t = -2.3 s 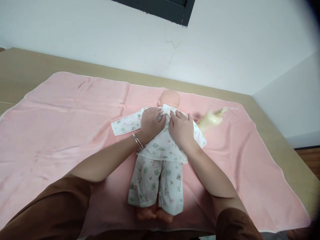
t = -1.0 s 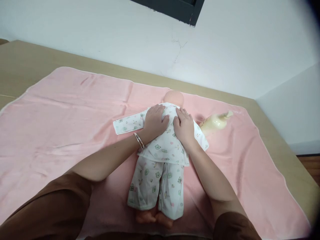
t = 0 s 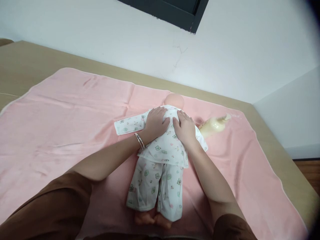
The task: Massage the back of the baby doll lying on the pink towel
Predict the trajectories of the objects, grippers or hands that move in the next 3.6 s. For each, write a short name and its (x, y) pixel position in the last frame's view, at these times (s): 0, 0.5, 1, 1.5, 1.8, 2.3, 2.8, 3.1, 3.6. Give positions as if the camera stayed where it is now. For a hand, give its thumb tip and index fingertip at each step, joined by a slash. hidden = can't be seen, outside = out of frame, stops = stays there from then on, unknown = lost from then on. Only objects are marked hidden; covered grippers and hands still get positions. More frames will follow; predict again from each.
left hand: (167, 118)/(168, 110) (169, 119)/(170, 116) (168, 118)/(171, 115) (167, 113)/(170, 112) (165, 112)/(170, 112) (167, 113)/(171, 112) (168, 116)/(169, 110) (176, 123)/(175, 122) (211, 112)/(226, 122)
right hand: (175, 118)/(177, 111) (174, 123)/(175, 113) (175, 122)/(175, 115) (172, 122)/(172, 112) (170, 124)/(169, 113) (166, 127)/(167, 114) (215, 132)/(214, 111) (237, 119)/(237, 111) (231, 121)/(221, 121)

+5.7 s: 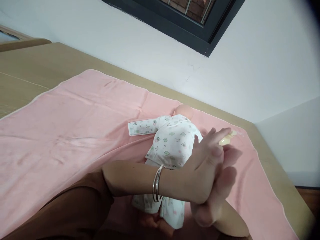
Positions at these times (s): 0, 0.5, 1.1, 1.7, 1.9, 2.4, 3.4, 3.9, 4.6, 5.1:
left hand: (223, 142)/(233, 130) (202, 111)/(215, 105) (181, 115)/(183, 113) (180, 119)/(183, 123) (179, 125)/(182, 120) (177, 125)/(180, 120) (179, 129)/(182, 125) (179, 126)/(180, 122) (180, 127)/(177, 126) (179, 126)/(179, 119)

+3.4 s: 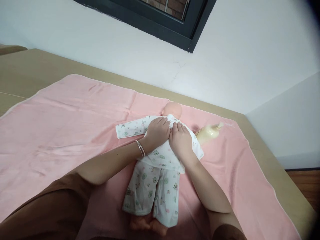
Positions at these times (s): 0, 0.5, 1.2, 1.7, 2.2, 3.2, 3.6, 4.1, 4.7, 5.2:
left hand: (168, 127)/(171, 123) (168, 124)/(169, 120) (169, 125)/(166, 124) (168, 124)/(167, 117) (167, 124)/(166, 119) (165, 124)/(167, 116) (165, 124)/(167, 115) (166, 124)/(166, 119) (166, 124)/(167, 116) (169, 124)/(169, 122)

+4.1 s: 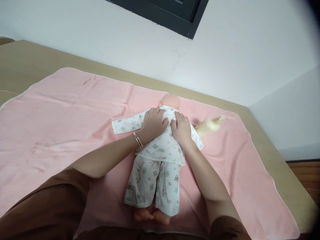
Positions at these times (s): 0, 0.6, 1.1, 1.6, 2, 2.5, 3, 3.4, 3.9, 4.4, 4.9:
left hand: (165, 118)/(165, 113) (165, 118)/(166, 110) (168, 118)/(168, 117) (166, 117)/(165, 111) (166, 117)/(166, 111) (167, 118)/(168, 117) (166, 118)/(168, 115) (167, 118)/(168, 111) (166, 118)/(168, 111) (161, 113)/(166, 110) (161, 113)/(166, 110)
right hand: (174, 120)/(174, 112) (172, 121)/(174, 113) (172, 121)/(174, 114) (172, 121)/(174, 111) (172, 121)/(174, 112) (172, 123)/(174, 115) (171, 123)/(175, 114) (171, 119)/(175, 111) (172, 119)/(175, 112) (167, 122)/(168, 113) (169, 122)/(170, 112)

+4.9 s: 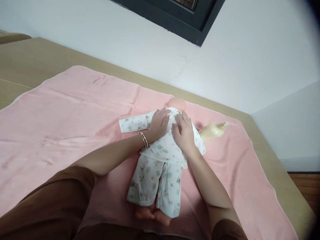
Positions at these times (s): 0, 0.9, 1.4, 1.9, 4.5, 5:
left hand: (167, 115)/(172, 112) (173, 119)/(174, 113) (220, 143)/(220, 153) (207, 120)/(217, 128) unknown
right hand: (174, 124)/(175, 115) (247, 134)/(250, 116) (231, 129)/(228, 121) (225, 126)/(217, 130) (219, 179)/(234, 143) unknown

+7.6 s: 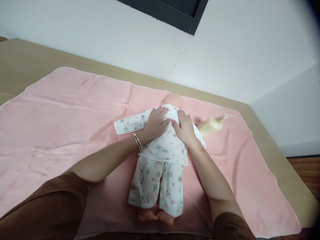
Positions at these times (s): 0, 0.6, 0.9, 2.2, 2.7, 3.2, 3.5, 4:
left hand: (168, 119)/(169, 110) (169, 120)/(169, 113) (169, 119)/(171, 114) (168, 119)/(168, 110) (168, 118)/(168, 110) (168, 119)/(169, 112) (170, 119)/(169, 118) (170, 120)/(170, 112)

